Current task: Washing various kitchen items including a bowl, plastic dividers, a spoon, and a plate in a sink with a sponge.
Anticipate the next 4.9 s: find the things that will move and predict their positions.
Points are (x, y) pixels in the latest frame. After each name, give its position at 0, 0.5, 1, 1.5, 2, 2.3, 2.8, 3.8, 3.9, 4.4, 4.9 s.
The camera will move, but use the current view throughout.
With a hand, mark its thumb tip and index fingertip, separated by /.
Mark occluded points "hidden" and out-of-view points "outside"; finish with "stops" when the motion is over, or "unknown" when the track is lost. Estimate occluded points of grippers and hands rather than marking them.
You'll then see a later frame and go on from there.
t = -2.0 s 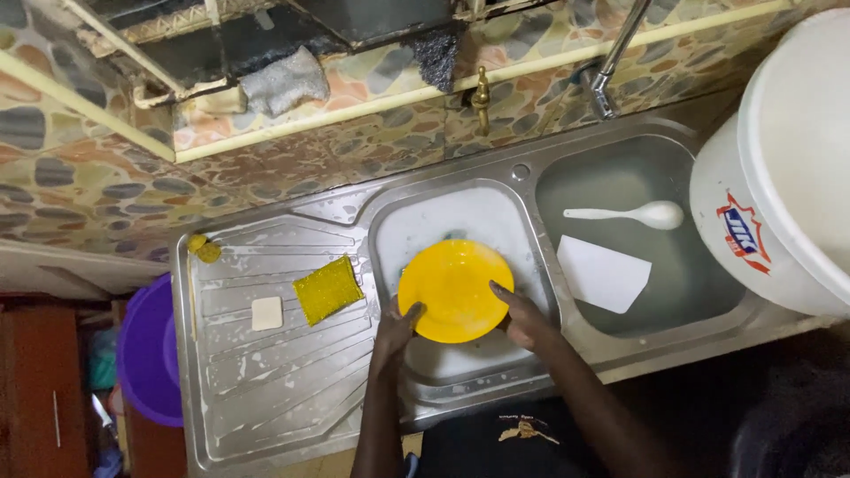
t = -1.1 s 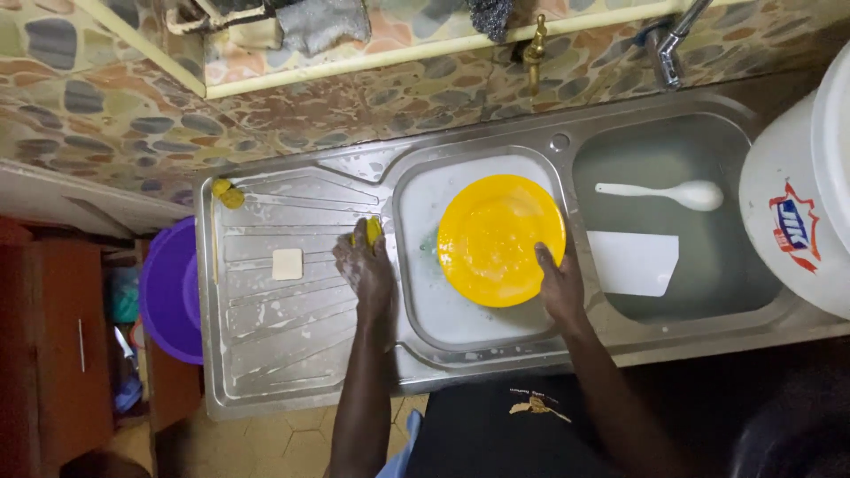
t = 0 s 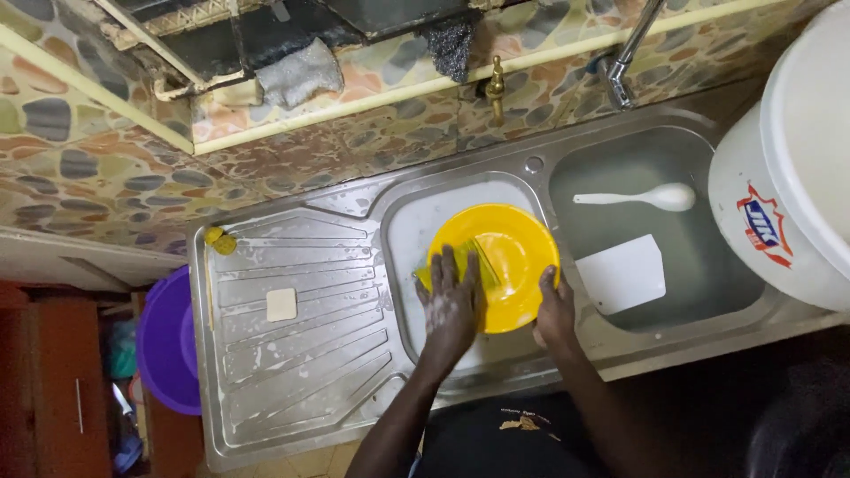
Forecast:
yellow plastic plate: (494, 267) (470, 290) (519, 261) (497, 267) (471, 281) (474, 287) (464, 284) (485, 270) (484, 269) (470, 280) (464, 277)
yellow-green sponge: (458, 270) (449, 250) (438, 286) (432, 255) (491, 287) (443, 255) (477, 260) (443, 263) (453, 281) (441, 250) (440, 234)
left hand: (479, 287)/(476, 254) (476, 256)/(459, 226) (468, 314)/(465, 295) (439, 272)/(429, 240) (525, 327)/(500, 267) (475, 280)/(454, 236) (506, 288)/(503, 248) (466, 286)/(453, 241) (480, 305)/(471, 260) (469, 275)/(457, 231) (474, 262)/(462, 214)
right hand: (552, 250)/(526, 260) (513, 273)/(500, 277) (555, 254)/(542, 263) (532, 253)/(525, 247) (521, 264)/(511, 268) (530, 268)/(512, 271) (514, 265)/(502, 268) (538, 258)/(513, 268) (537, 254)/(513, 269) (525, 265)/(503, 263) (521, 269)/(503, 271)

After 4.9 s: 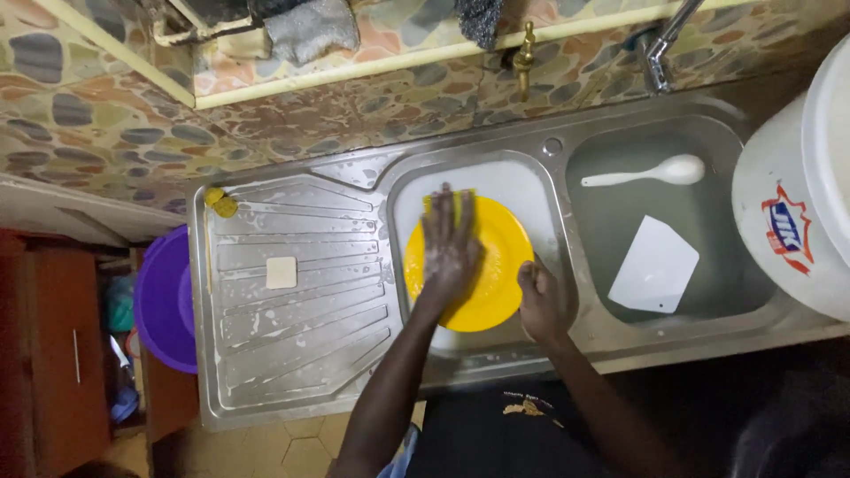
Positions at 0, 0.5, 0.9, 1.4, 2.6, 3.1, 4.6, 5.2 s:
yellow plastic plate: (470, 263) (493, 239) (495, 238) (528, 248) (500, 246) (478, 272) (483, 271) (548, 229)
yellow-green sponge: (449, 216) (509, 280) (432, 239) (446, 268) (478, 252) (457, 208) (439, 207) (461, 257)
left hand: (481, 248)/(474, 197) (508, 293)/(510, 264) (445, 216)/(452, 227) (466, 290)/(457, 261) (491, 273)/(498, 237) (460, 223)/(464, 193) (454, 191)/(460, 219) (480, 266)/(454, 239)
right hand: (530, 259)/(510, 259) (557, 237)/(534, 226) (548, 233)/(533, 229) (589, 236)/(562, 241) (567, 211)/(541, 218) (535, 240)/(518, 258) (514, 245)/(507, 282) (614, 219)/(579, 229)

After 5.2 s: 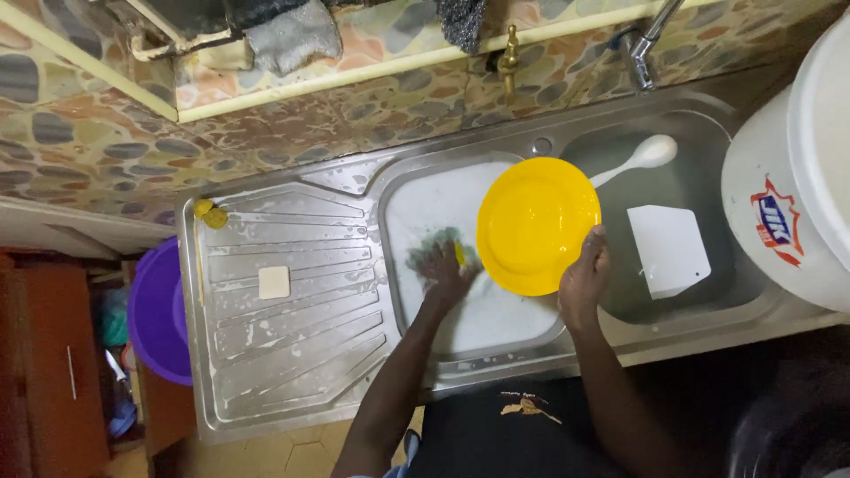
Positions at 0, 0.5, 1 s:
yellow plastic plate: (538, 226) (507, 242) (478, 271)
yellow-green sponge: (454, 254) (426, 236) (457, 229)
left hand: (474, 263)/(447, 237) (436, 241)/(428, 227) (475, 238)/(460, 212)
right hand: (602, 214)/(569, 224) (557, 232)/(529, 245) (520, 241)/(507, 277)

